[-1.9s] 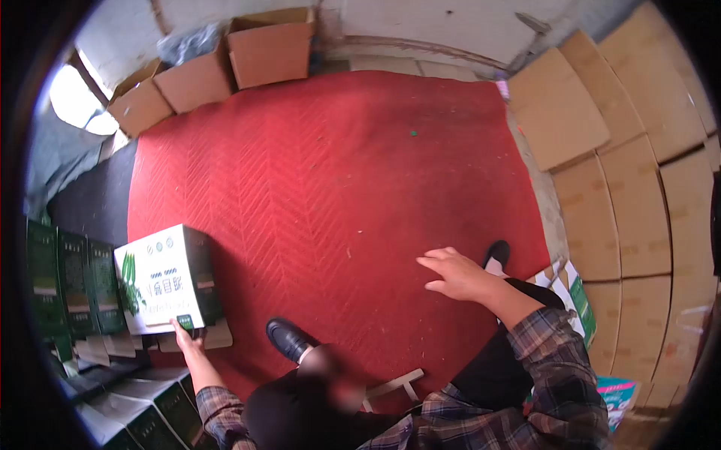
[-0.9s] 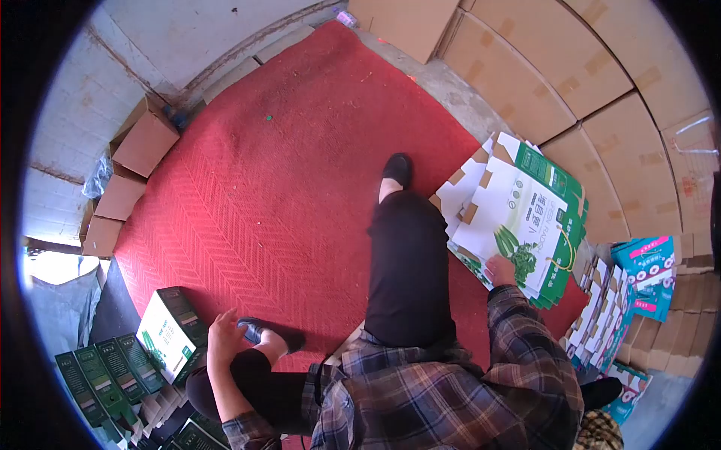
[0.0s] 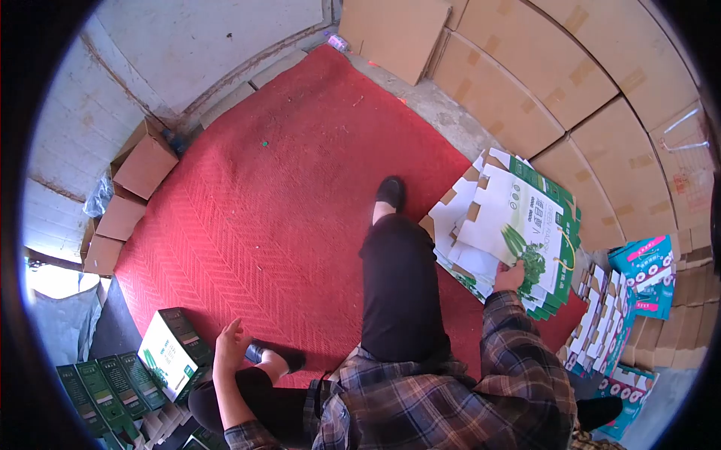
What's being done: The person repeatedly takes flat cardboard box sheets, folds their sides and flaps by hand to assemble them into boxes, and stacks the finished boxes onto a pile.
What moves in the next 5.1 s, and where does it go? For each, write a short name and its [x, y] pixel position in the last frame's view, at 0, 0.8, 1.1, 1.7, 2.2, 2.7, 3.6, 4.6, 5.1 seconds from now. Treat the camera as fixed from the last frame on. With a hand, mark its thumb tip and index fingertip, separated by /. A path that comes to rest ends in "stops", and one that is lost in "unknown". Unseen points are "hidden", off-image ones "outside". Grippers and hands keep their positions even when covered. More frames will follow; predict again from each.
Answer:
white and green radish box: [523, 225] [274, 189] [239, 274] [240, 288] [230, 298] [225, 280] [233, 281] [227, 291] [235, 282]
left hand: [249, 337]/[238, 315] [177, 330]/[151, 315] [155, 352]/[156, 339] [186, 328]/[187, 322] [181, 338]/[184, 330] [180, 331]/[168, 320] [204, 312]/[189, 298] [182, 368]/[167, 321] [219, 316]/[206, 295]
right hand: [523, 256]/[516, 252] [418, 119]/[395, 122] [326, 159]/[316, 172] [279, 191]/[315, 152] [284, 209]/[283, 159] [303, 220]/[275, 189] [311, 220]/[290, 188] [289, 238]/[283, 221] [278, 255]/[266, 227]

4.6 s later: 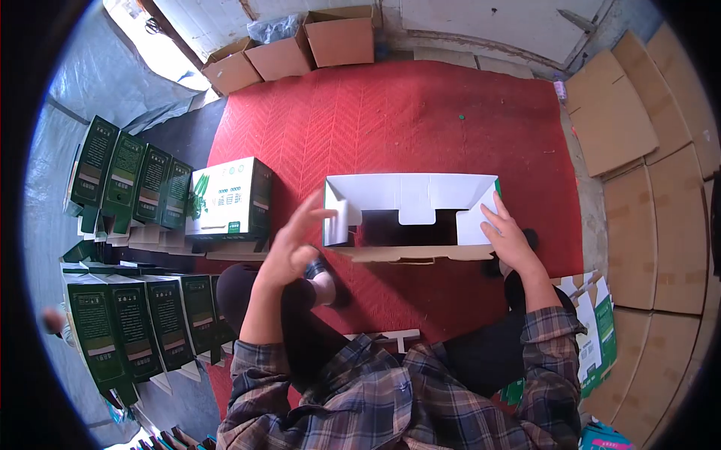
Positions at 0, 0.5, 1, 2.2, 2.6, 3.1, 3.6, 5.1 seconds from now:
white and green radish box: [411, 219] [410, 215] [410, 215] [407, 206] [410, 217] [410, 235] stops
left hand: [314, 254]/[317, 189] [358, 225]/[367, 199] [375, 249]/[376, 220] [289, 203]/[309, 195] [324, 235]/[325, 228] [333, 229]/[330, 212] [348, 254]/[347, 224] [367, 267]/[368, 224]
right hand: [483, 223]/[482, 205] [470, 229]/[475, 199] [466, 249]/[462, 219] [530, 200]/[507, 202] [495, 231]/[487, 229] [485, 237]/[483, 229] [476, 228]/[475, 219] [460, 268]/[454, 230]

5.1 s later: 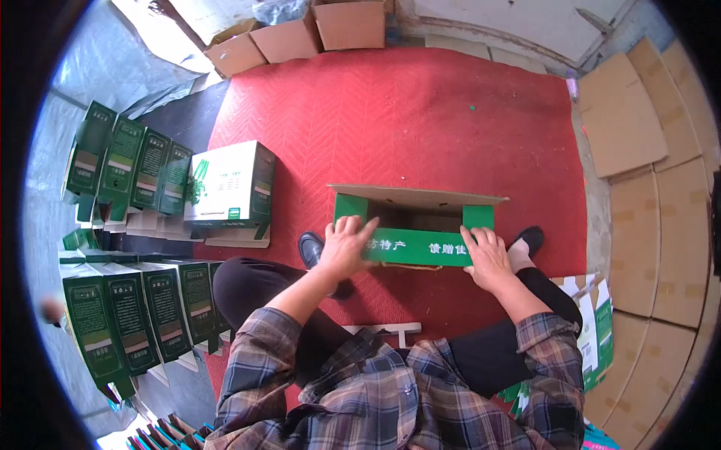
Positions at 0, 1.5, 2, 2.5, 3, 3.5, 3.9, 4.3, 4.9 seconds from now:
white and green radish box: [415, 228] [212, 153] [212, 184] stops
white and green radish box: [587, 335] [587, 335] [587, 335] [587, 335] [587, 335] [587, 335] [587, 335] [590, 356] [592, 352]
left hand: [374, 261]/[377, 217] [191, 181]/[204, 179] [190, 207]/[201, 199] [191, 201]/[191, 220] [337, 256]/[349, 224] [369, 260]/[377, 231] [362, 256]/[369, 229] stops
right hand: [469, 266]/[465, 227] [461, 220]/[461, 185] [449, 221]/[449, 192] [447, 221]/[449, 194] [579, 235]/[585, 210] [520, 361]/[522, 361] [527, 360]/[529, 359] [538, 365]/[534, 363] [556, 363]/[553, 358]

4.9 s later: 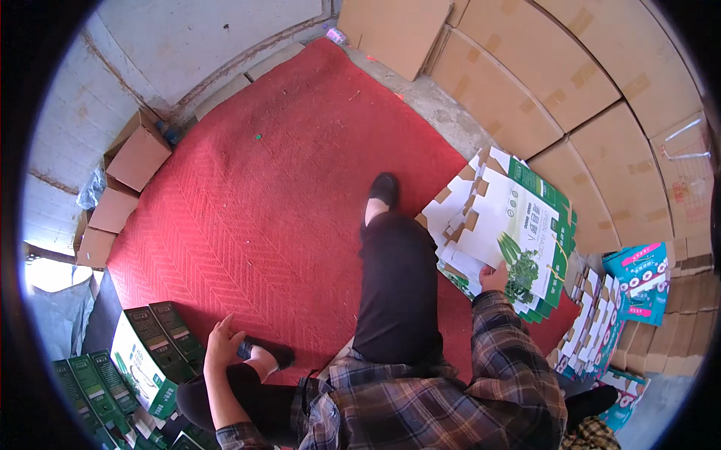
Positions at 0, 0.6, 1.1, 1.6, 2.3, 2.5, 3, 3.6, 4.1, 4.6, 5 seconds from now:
white and green radish box: [515, 228] [495, 157] [267, 181] [216, 283] [214, 293] [217, 297] [199, 285] [192, 285] [209, 278] [209, 289] [202, 289]
left hand: [242, 333]/[230, 311] [236, 335]/[221, 311] [184, 323]/[154, 308] [145, 343]/[145, 341] [178, 331]/[177, 325] [183, 339]/[180, 329] [163, 336]/[160, 326] [156, 334]/[130, 328] [163, 297]/[138, 290] [211, 329]/[187, 304] [184, 335]/[163, 317]
right hand: [505, 257]/[499, 255] [511, 196]/[507, 195] [384, 137]/[360, 142] [323, 161]/[313, 173] [252, 201]/[295, 167] [269, 231]/[293, 173] [269, 204]/[258, 163] [290, 223]/[266, 192] [294, 220]/[273, 189] [255, 246]/[256, 201] [265, 238]/[265, 226]

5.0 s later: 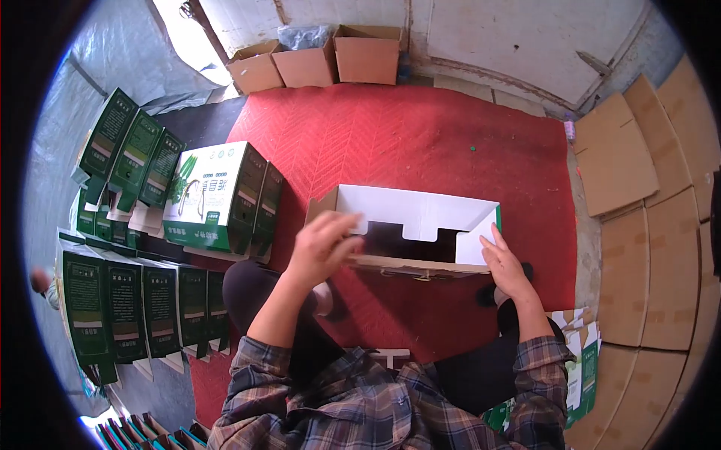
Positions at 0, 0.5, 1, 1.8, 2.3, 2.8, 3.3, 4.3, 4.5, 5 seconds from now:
white and green radish box: [411, 231] [414, 230] [414, 233] [413, 251] [417, 225] [416, 233] [413, 258] [408, 267] stops
left hand: [357, 245]/[356, 213] [359, 244]/[357, 208] [376, 260]/[379, 231] [328, 215]/[316, 199] [314, 212]/[329, 206] [328, 236]/[336, 235] [340, 251]/[337, 235] [355, 263]/[354, 246] [364, 273]/[363, 256] [370, 299]/[377, 263]
right hand: [484, 247]/[480, 235] [487, 235]/[483, 230] [465, 272]/[466, 237] [507, 237]/[502, 236] [525, 231]/[502, 232] [486, 267]/[483, 258] [486, 266]/[486, 256] [458, 298]/[462, 265] [456, 306]/[457, 266] [459, 300]/[452, 267]

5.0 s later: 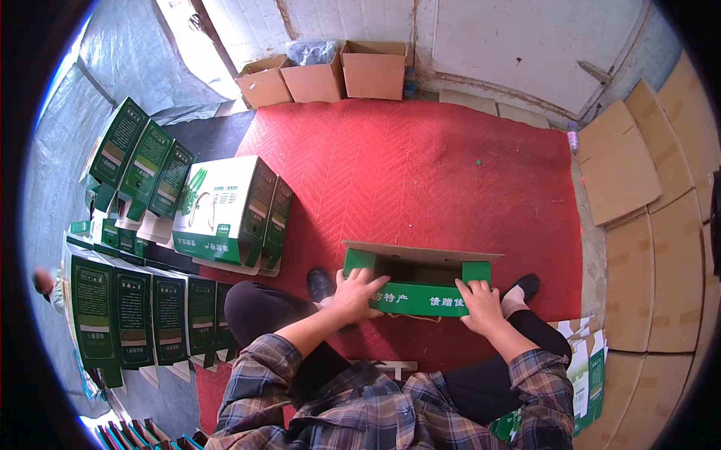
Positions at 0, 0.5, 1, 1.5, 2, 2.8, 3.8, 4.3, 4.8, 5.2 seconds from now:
white and green radish box: [417, 280] [417, 278] [414, 269] [382, 220] [206, 160] [199, 189] stops
white and green radish box: [580, 377] [580, 377] [580, 377] [580, 377] [580, 377] [580, 377] [580, 377] [587, 388] [582, 389] [602, 368]
left hand: [379, 312]/[386, 277] [380, 311]/[389, 273] [381, 307]/[389, 270] [360, 262]/[339, 230] [182, 196]/[193, 190] [177, 211]/[189, 202] [345, 276]/[348, 251] [345, 276]/[347, 256] [349, 277]/[349, 255] [352, 277]/[351, 253]
right hand: [467, 312]/[459, 280] [459, 318]/[455, 280] [459, 311]/[455, 270] [491, 258]/[500, 225] [478, 268]/[482, 243] [470, 272]/[473, 249] [529, 385]/[526, 385] [524, 400]/[523, 399] [541, 396]/[543, 398] [587, 387]/[584, 380]

